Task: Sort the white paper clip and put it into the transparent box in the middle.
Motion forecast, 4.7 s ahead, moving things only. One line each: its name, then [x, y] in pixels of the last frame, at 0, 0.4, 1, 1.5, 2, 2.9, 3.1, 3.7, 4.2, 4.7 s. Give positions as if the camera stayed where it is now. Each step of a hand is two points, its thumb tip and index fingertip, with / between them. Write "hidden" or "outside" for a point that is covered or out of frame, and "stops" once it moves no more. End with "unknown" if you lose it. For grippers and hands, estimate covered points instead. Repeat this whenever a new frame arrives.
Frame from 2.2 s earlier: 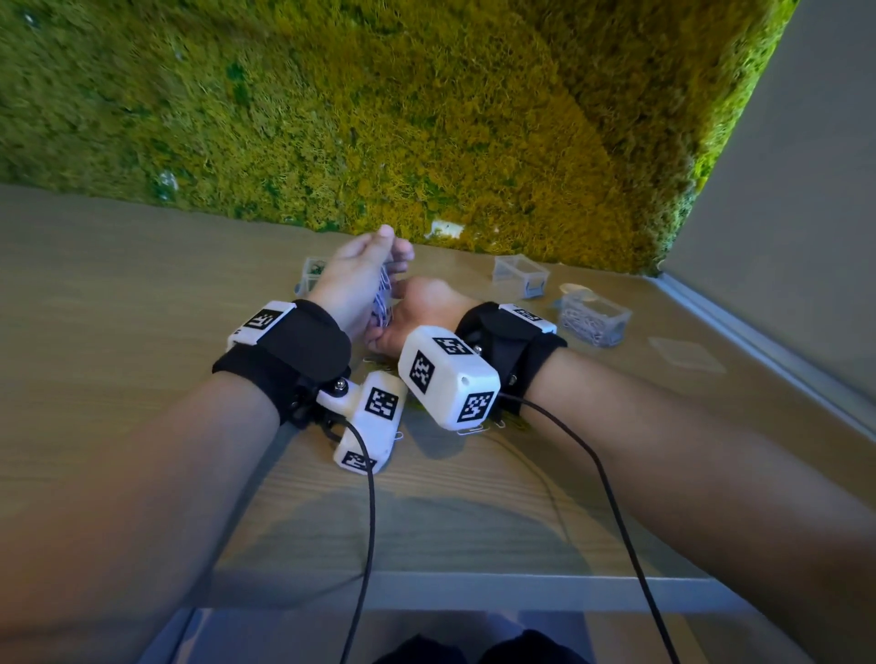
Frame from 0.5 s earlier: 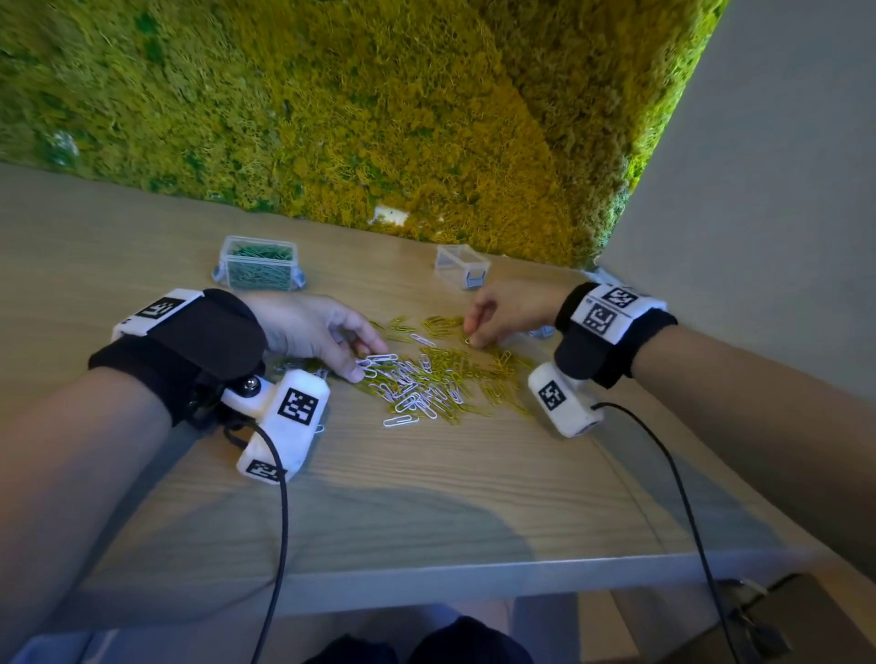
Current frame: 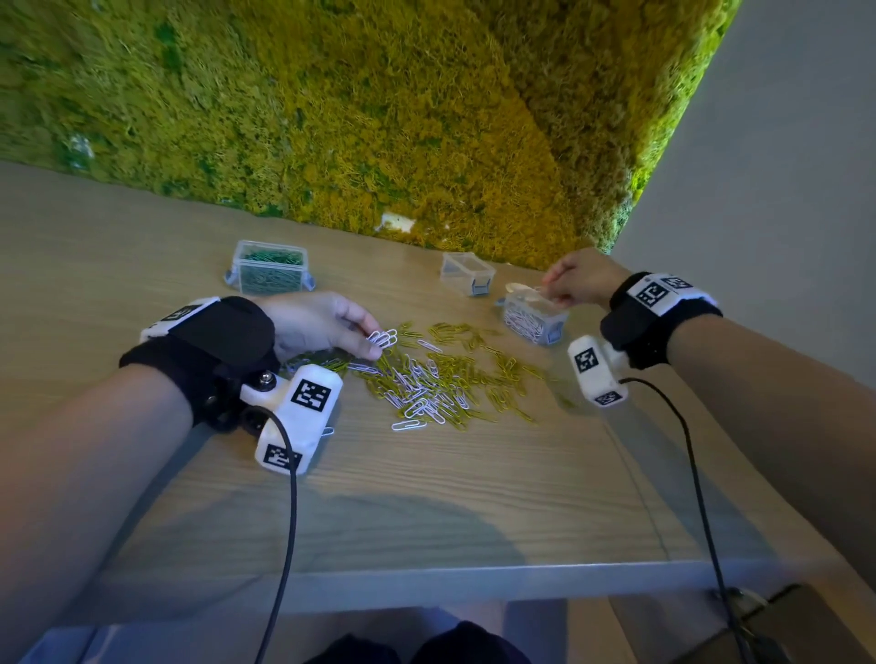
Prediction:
bunch of white paper clips: hidden hidden hidden hidden [395, 322] [334, 300] [340, 308] [360, 332] [367, 326] [373, 320]
left hand: [379, 358]/[382, 343] [378, 318]/[388, 321] [383, 362]/[404, 338] [383, 385]/[395, 368] [388, 333]/[390, 324] [359, 294]/[341, 296] [363, 295]/[361, 298] [398, 383]/[386, 375] [391, 328]/[377, 340] [422, 358]/[408, 358]
right hand: [544, 294]/[543, 291] [435, 379]/[420, 341] [436, 331]/[418, 331] [411, 390]/[395, 352] [420, 353]/[422, 353] [420, 378]/[421, 361] [424, 357]/[425, 354] [415, 362]/[431, 369] [445, 303]/[452, 300] [422, 378]/[436, 374]

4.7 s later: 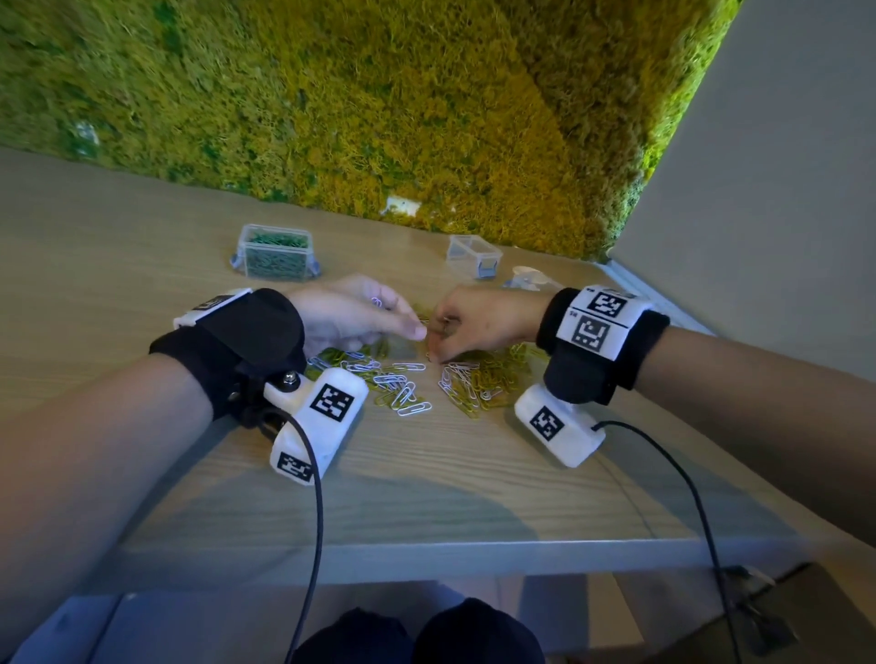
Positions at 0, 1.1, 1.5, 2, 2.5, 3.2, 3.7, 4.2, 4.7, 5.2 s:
bunch of white paper clips: [378, 301] [363, 313] [388, 316] [361, 312] [371, 312] [354, 304] [360, 313] [373, 314] [360, 326] [359, 324]
left hand: [427, 339]/[413, 339] [369, 281]/[387, 282] [393, 282]/[433, 306] [394, 278]/[406, 280] [390, 280]/[421, 299] [370, 274]/[397, 280] [388, 283]/[408, 286] [399, 286]/[424, 294] [397, 300]/[402, 302] [398, 299]/[400, 300]
right hand: [428, 360]/[442, 356] [434, 327]/[461, 333] [400, 283]/[389, 274] [447, 338]/[462, 339] [447, 293]/[449, 292] [410, 339]/[417, 339] [478, 329]/[499, 333] [483, 333]/[502, 340] [452, 370]/[450, 359] [465, 313]/[466, 316]

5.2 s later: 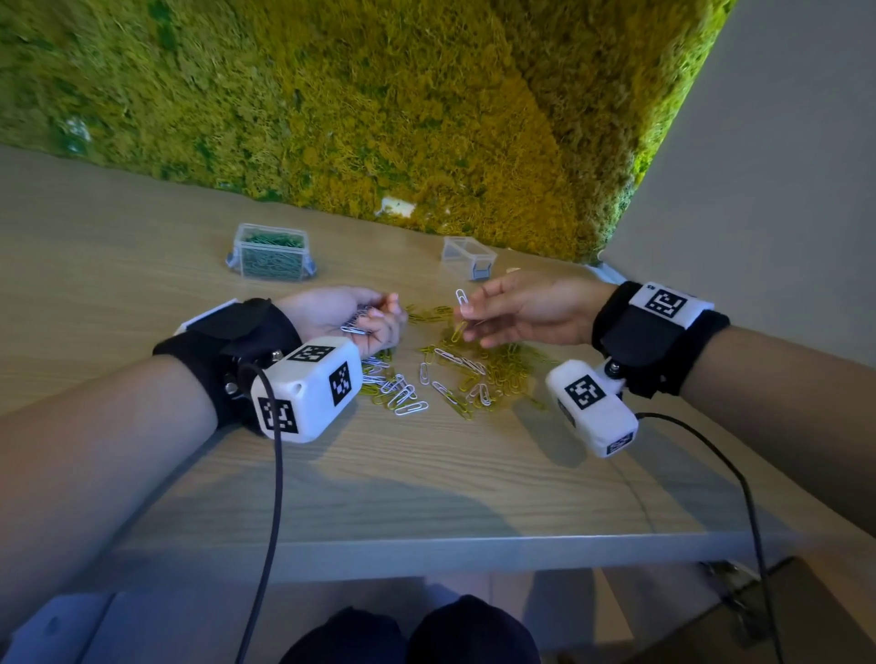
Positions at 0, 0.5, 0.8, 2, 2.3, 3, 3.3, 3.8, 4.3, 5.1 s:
left hand: [394, 300]/[397, 300] [391, 298]/[393, 299] [395, 296]/[390, 300] [401, 302]/[405, 302] [394, 299]/[397, 298] [396, 300]/[398, 299] [402, 296]/[427, 310] [381, 291]/[381, 292] [379, 288]/[381, 293] [383, 289]/[395, 297]
right hand: [461, 313]/[462, 317] [479, 290]/[469, 289] [459, 358]/[499, 349] [477, 371]/[480, 368] [472, 346]/[463, 335] [446, 351]/[460, 359] [439, 295]/[443, 300] [404, 369]/[397, 342] [422, 375]/[408, 370] [438, 349]/[437, 348]

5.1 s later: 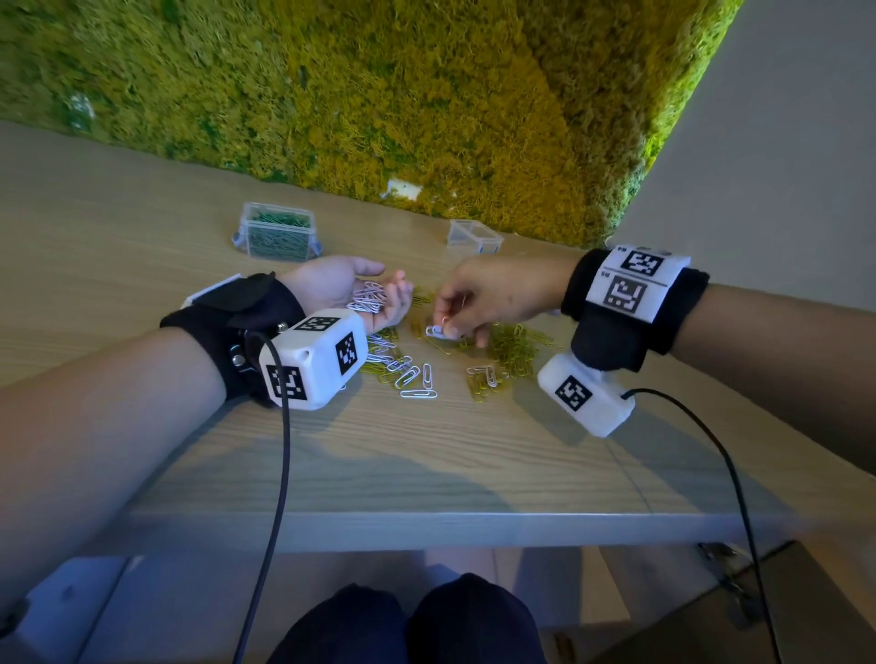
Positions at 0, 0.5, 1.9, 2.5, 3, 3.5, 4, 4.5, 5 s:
bunch of white paper clips: [365, 296] [366, 307] [341, 267] [261, 233] [264, 242] [263, 248] [263, 250] [264, 250] [298, 263]
left hand: [389, 270]/[402, 278] [402, 279]/[416, 291] [368, 239]/[367, 246] [288, 209]/[275, 212] [282, 219]/[279, 222] [278, 227]/[278, 225] [276, 231]/[271, 231] [284, 233]/[273, 230] [303, 239]/[316, 239]
right hand: [445, 330]/[443, 330] [487, 349]/[478, 340] [452, 347]/[461, 346] [400, 257]/[412, 250] [335, 288]/[358, 286] [360, 289]/[344, 294] [341, 264]/[331, 264] [328, 309]/[351, 314] [393, 242]/[381, 253]

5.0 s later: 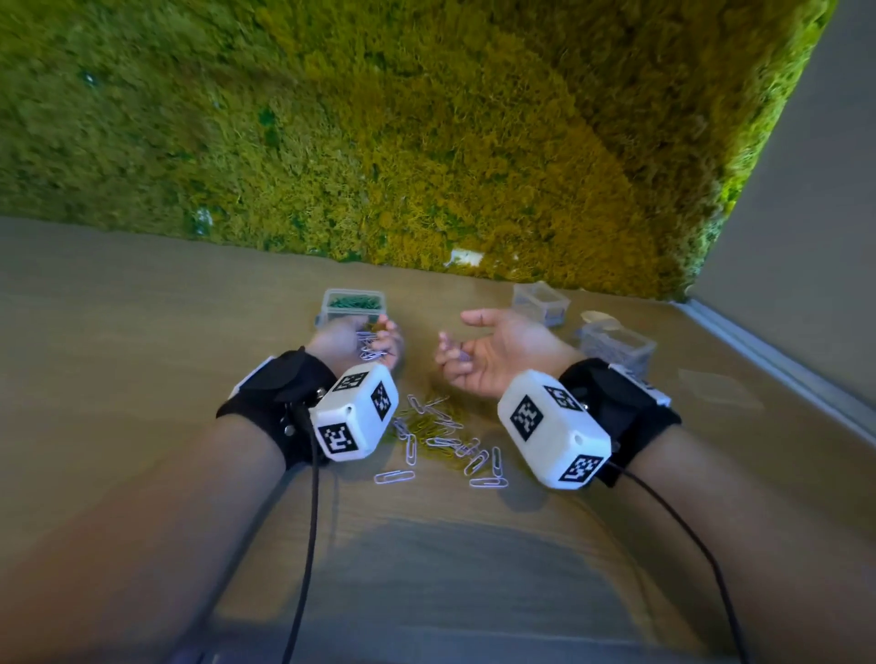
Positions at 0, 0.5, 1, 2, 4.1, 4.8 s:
pile of yellow and white paper clips: [452, 431] [452, 431] [452, 431] [452, 431] [514, 414] [519, 415]
bunch of white paper clips: [370, 344] [494, 330] [513, 327] [517, 328] hidden hidden
left hand: [374, 320]/[386, 321] [492, 285]/[514, 286] [521, 284]/[551, 274] [532, 316]/[533, 314] unknown
right hand: [457, 321]/[446, 334] [493, 323]/[479, 304] [521, 319]/[516, 313] [523, 307]/[508, 297] [625, 455]/[633, 440] [586, 498]/[624, 482]

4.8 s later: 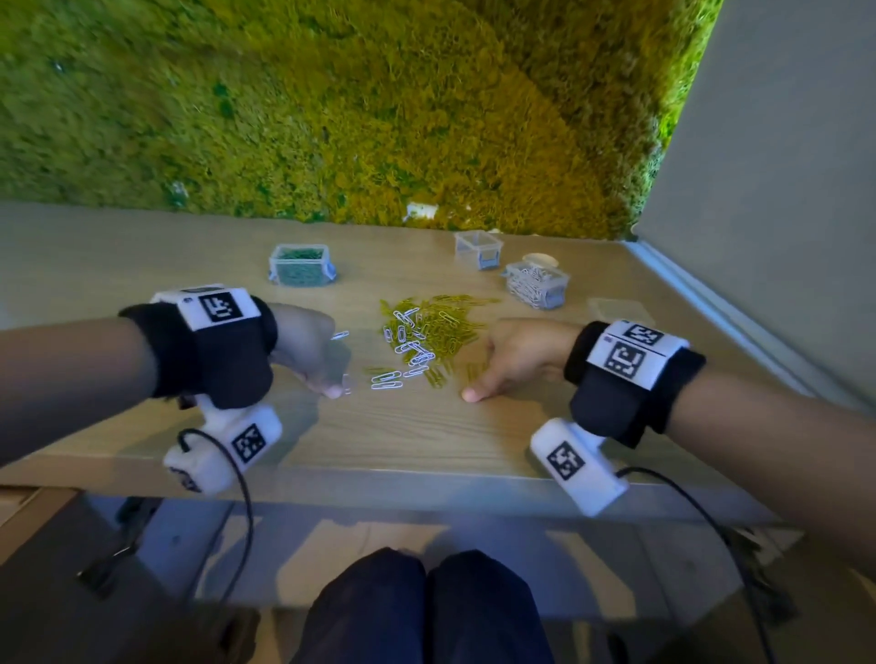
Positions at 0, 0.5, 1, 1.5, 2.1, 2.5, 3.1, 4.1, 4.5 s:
pile of yellow and white paper clips: [427, 337] [419, 313] [404, 317] [404, 308] [413, 309] stops
small bunch of white paper clips: hidden hidden hidden [421, 294] [431, 283] [447, 285] [442, 297] [440, 307] [442, 287]
right hand: [468, 395]/[496, 380] [417, 350]/[426, 341] [399, 354]/[399, 319] [412, 308]/[409, 303] [432, 273]/[425, 277] [434, 269]/[430, 284] [428, 292]/[435, 299] [430, 332]/[431, 335] [432, 278]/[443, 276]

